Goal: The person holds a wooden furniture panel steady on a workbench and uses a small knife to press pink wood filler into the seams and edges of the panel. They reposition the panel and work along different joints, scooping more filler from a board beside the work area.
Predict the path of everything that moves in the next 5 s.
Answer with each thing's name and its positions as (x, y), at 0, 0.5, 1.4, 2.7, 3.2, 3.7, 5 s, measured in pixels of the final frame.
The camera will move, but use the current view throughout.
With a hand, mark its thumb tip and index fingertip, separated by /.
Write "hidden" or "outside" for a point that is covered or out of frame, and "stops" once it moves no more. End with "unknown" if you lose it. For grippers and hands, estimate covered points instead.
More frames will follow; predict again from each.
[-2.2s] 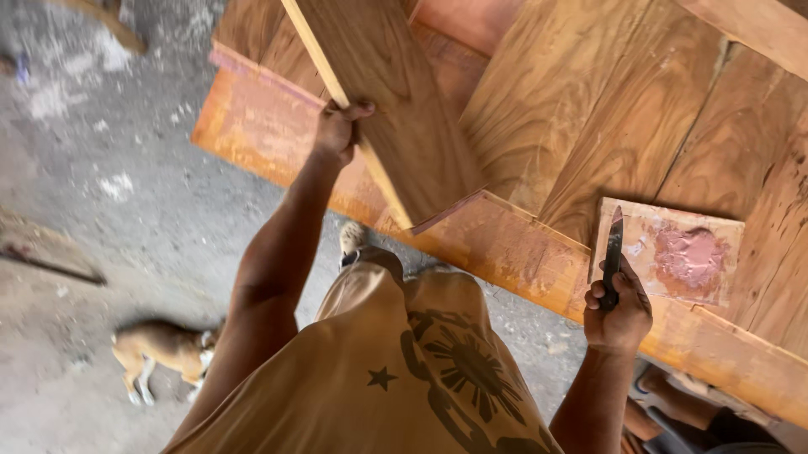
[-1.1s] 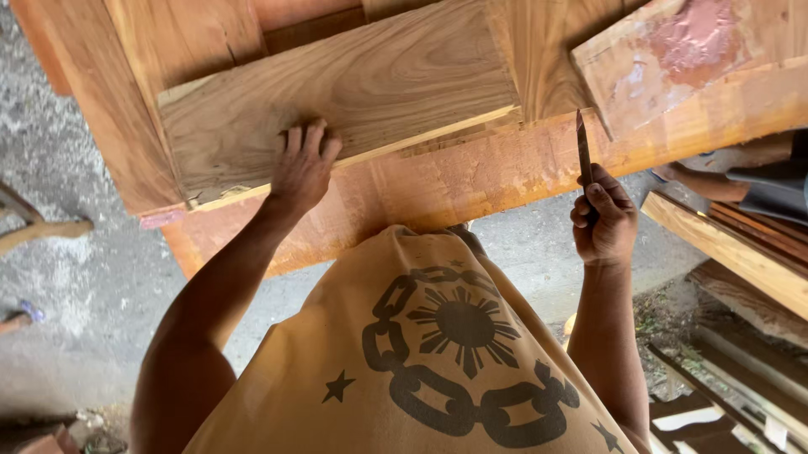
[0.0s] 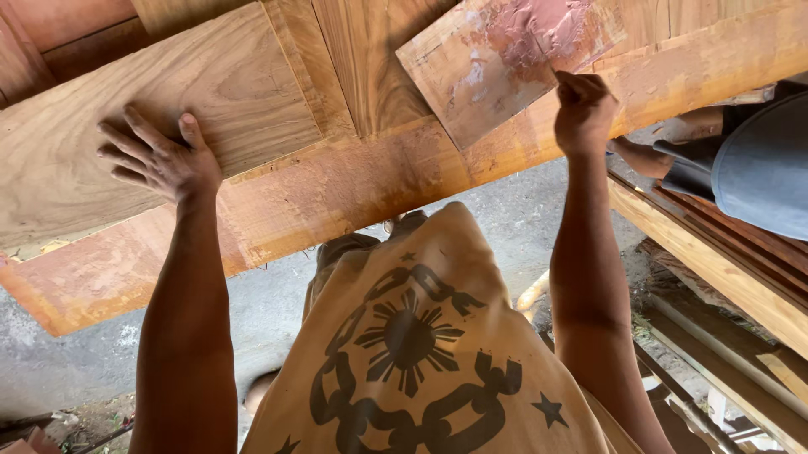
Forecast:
wooden panel: (133, 136) (141, 133) (138, 178) (139, 189) stops
small black-handled knife: (555, 73) (545, 77) (356, 129) (340, 101) (344, 96) (333, 129) (355, 142)
left hand: (189, 108)/(120, 104) (227, 177)/(217, 120) (231, 167)/(148, 114) stops
right hand: (561, 78)/(557, 62) (551, 88)/(542, 77) (366, 139)/(356, 122) (369, 112)/(350, 95) (377, 96)/(355, 95) (353, 156)/(342, 133) (368, 154)/(356, 139)

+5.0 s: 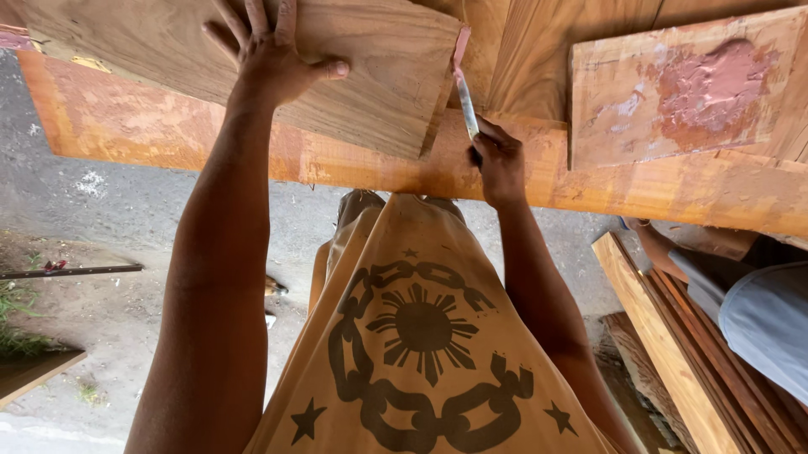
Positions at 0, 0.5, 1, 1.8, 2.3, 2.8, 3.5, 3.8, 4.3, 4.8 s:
small black-handled knife: (470, 116) (493, 91) (475, 122) (473, 109) (464, 138) (464, 149) (535, 167) (670, 155) (648, 129) (672, 116)
left hand: (350, 74)/outside (347, 72)/outside (346, 72)/outside (343, 71)/outside (346, 71)/(283, 0) (345, 72)/(294, 4) (336, 75)/outside stops
right hand: (476, 135)/(470, 114) (505, 117)/(503, 89) (488, 147)/(479, 130) (491, 135)/(481, 111) (475, 159)/(472, 134) (481, 167)/(470, 148) (536, 178)/(532, 165) (670, 169)/(673, 158) (653, 145)/(657, 129) (680, 120)/(678, 107)

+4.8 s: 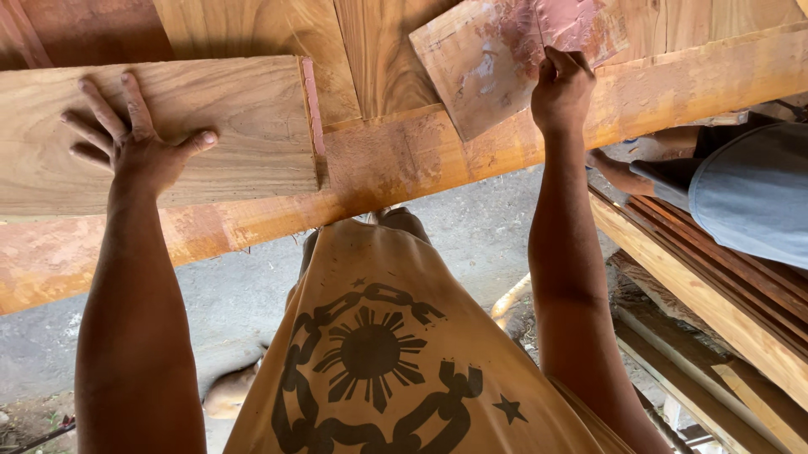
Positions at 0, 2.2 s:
small black-handled knife: (544, 48) (361, 152)
right hand: (552, 49)/(544, 38) (381, 166)/(370, 147)

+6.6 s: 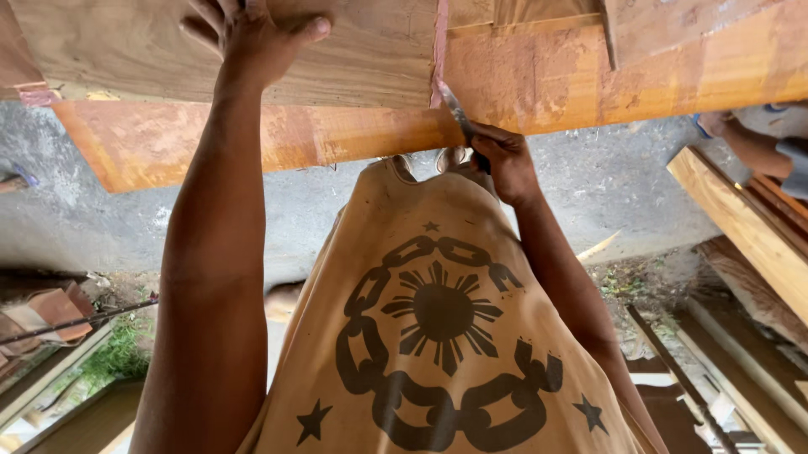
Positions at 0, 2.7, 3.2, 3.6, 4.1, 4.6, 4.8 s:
wooden panel: (240, 32) hidden hidden hidden (206, 30) stops
small black-handled knife: (462, 122) (488, 97) (493, 82) (477, 132) outside outside outside
right hand: (479, 138)/(467, 126) (505, 111)/(495, 90) (516, 94)/(504, 73) (499, 138)/(485, 123) outside outside outside

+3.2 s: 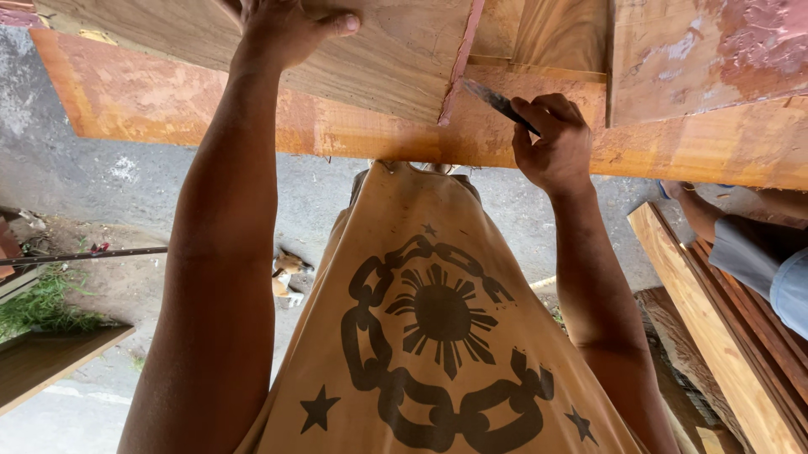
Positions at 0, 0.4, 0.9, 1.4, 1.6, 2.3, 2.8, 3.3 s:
small black-handled knife: (504, 107) (479, 151) (762, 72) (733, 59) (724, 60) (471, 75) (449, 40) (458, 52)
right hand: (521, 123)/(515, 102) (499, 160)/(489, 144) (761, 86)/(764, 54) (743, 62)/(743, 39) (741, 64)/(741, 43) (473, 98)/(477, 77) (451, 64)/(456, 43) (457, 67)/(456, 46)

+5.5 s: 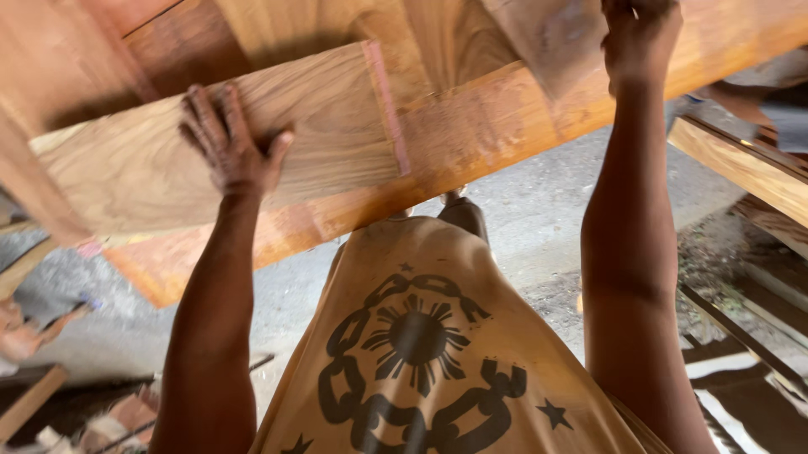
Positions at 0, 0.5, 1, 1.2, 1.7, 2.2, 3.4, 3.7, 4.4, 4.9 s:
small black-handled knife: hidden (399, 118) (389, 115) (377, 106) (392, 124) (396, 131) outside (575, 36) (455, 117) (389, 149)

